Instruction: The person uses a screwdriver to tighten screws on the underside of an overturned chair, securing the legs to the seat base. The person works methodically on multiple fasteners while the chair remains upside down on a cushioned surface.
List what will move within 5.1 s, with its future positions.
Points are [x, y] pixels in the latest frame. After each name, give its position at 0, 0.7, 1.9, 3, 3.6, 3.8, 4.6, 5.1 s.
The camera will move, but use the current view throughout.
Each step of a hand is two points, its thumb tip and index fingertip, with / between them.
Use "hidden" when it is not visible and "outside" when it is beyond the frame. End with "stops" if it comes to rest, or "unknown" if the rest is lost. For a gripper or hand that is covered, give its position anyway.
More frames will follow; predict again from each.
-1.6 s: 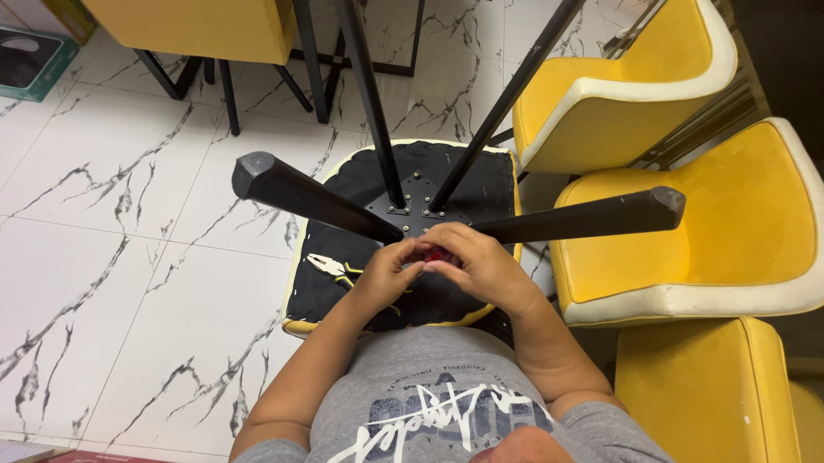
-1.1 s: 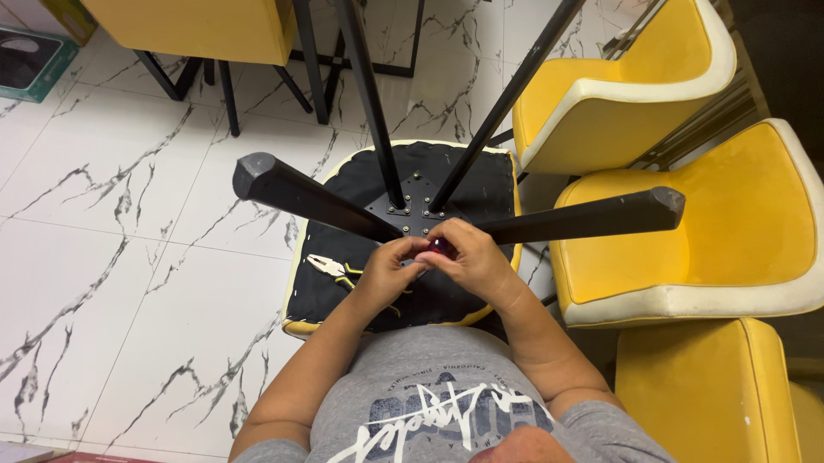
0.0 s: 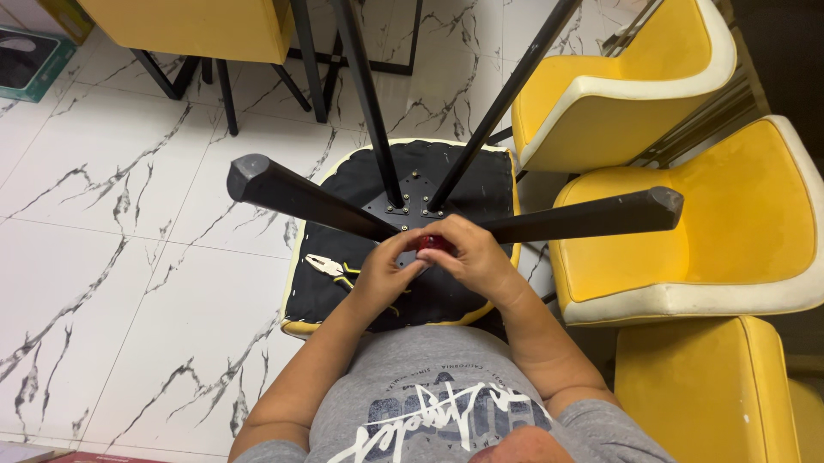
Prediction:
red-handled screwdriver: [431, 244] [432, 250] [434, 253] [430, 257] [427, 244] [426, 245] [421, 239] [415, 255]
left hand: [425, 262]/[423, 232] [427, 266]/[432, 246] [428, 269]/[430, 251] [422, 266]/[431, 248] [423, 260]/[424, 246] [421, 258]/[422, 243] [420, 260]/[420, 245] [418, 266]/[426, 263]
right hand: [422, 254]/[423, 233] [420, 261]/[421, 239] [429, 262]/[430, 239] [436, 261]/[422, 244] [423, 247]/[420, 230] [420, 255]/[417, 234] [414, 244]/[411, 222] [402, 248]/[399, 259]

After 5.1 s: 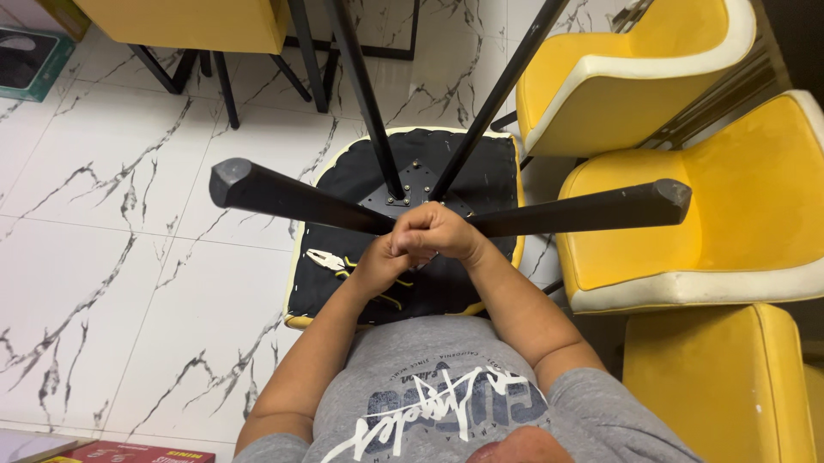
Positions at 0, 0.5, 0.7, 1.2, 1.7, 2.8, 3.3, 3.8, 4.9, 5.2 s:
red-handled screwdriver: [415, 244] [413, 238] [410, 251] [415, 237] [418, 255] [536, 197] [511, 199] [510, 219] [505, 218] [502, 216]
left hand: [419, 255]/[426, 252] [418, 258]/[422, 256] [411, 257]/[417, 257] [417, 257]/[423, 257] [420, 262]/[429, 252] [452, 231]/[456, 219] [464, 218]/[471, 211] [476, 237]/[481, 230] stops
right hand: [400, 238]/[397, 250] [411, 219]/[403, 226] [399, 244]/[389, 245] [415, 218]/[404, 225] [414, 256]/[409, 247] [591, 184]/[575, 189] [535, 176]/[529, 194] [537, 184]/[532, 203] [530, 181]/[527, 197] [521, 180]/[521, 194]

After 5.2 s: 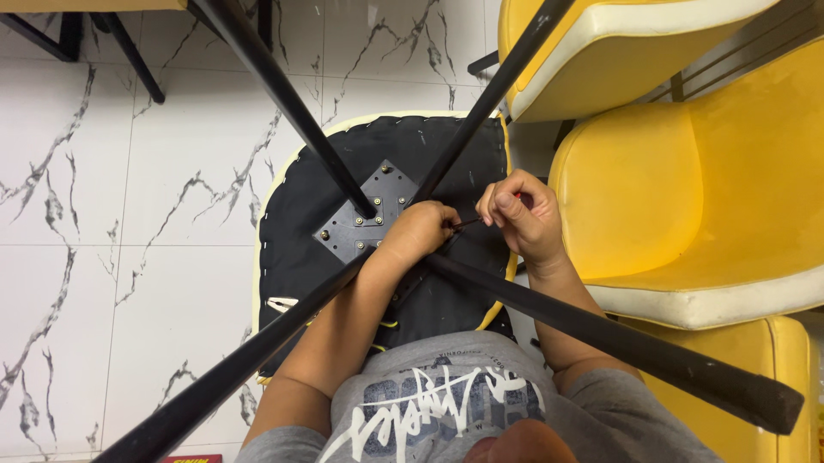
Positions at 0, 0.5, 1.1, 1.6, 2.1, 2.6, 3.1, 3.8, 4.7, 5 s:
red-handled screwdriver: [483, 219] [489, 216] [495, 217] [489, 222] [501, 221] [493, 223] [487, 228] [495, 222] [491, 225] [499, 222]
left hand: [450, 233]/[457, 225] [452, 225]/[456, 216] [450, 227]/[456, 219] [451, 229]/[457, 222] [447, 224]/[454, 215] [443, 225]/[449, 217] [444, 221]/[447, 211] [445, 224]/[451, 217] stops
right hand: [503, 197]/[504, 208] [506, 198]/[508, 210] [527, 201]/[527, 214] [520, 207]/[519, 219] [539, 210]/[535, 220] [533, 209]/[526, 219] [524, 215]/[521, 227] [538, 210]/[530, 222] [531, 216]/[524, 227] [541, 214]/[535, 224]

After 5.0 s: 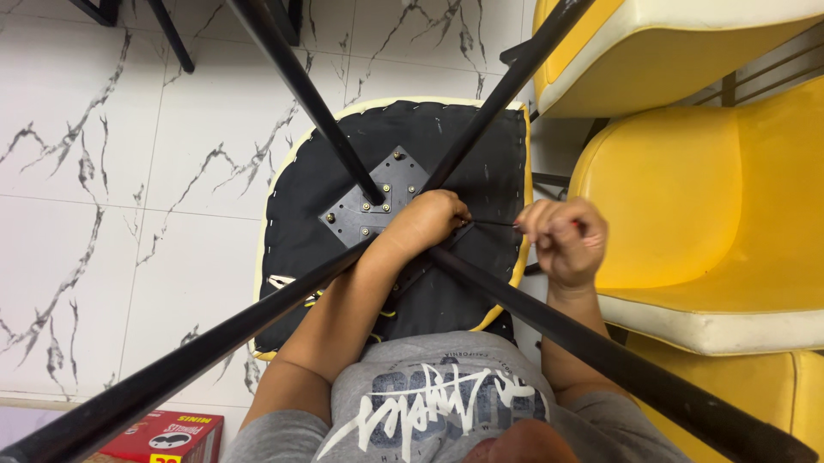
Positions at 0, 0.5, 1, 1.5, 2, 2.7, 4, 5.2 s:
red-handled screwdriver: [514, 225] [501, 220] [494, 207] [488, 189] [485, 201] [487, 210] [483, 211] [479, 214]
left hand: [461, 222]/[467, 217] [459, 223]/[466, 216] [461, 223]/[468, 215] [478, 218]/[481, 207] [481, 218]/[484, 205] [477, 221]/[481, 211] stops
right hand: [557, 223]/[551, 232] [530, 200]/[532, 216] [497, 185]/[499, 188] [466, 184]/[474, 177] [493, 171]/[489, 184] [501, 187]/[493, 192] [492, 190]/[490, 203] [492, 209]/[488, 216]

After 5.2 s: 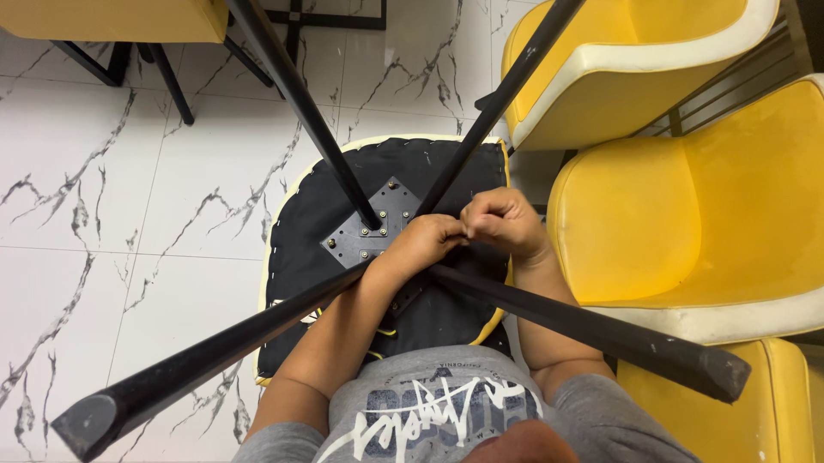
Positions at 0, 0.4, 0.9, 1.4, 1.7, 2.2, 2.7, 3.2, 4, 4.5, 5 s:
right hand: [484, 219]/[480, 229] [474, 222]/[473, 226] [480, 212]/[480, 224] [470, 206]/[468, 214] [468, 212]/[466, 205] [479, 202]/[479, 210] [467, 218]/[462, 224] [481, 219]/[465, 212] [458, 223]/[454, 230] [468, 208]/[461, 205] [464, 194]/[465, 198]

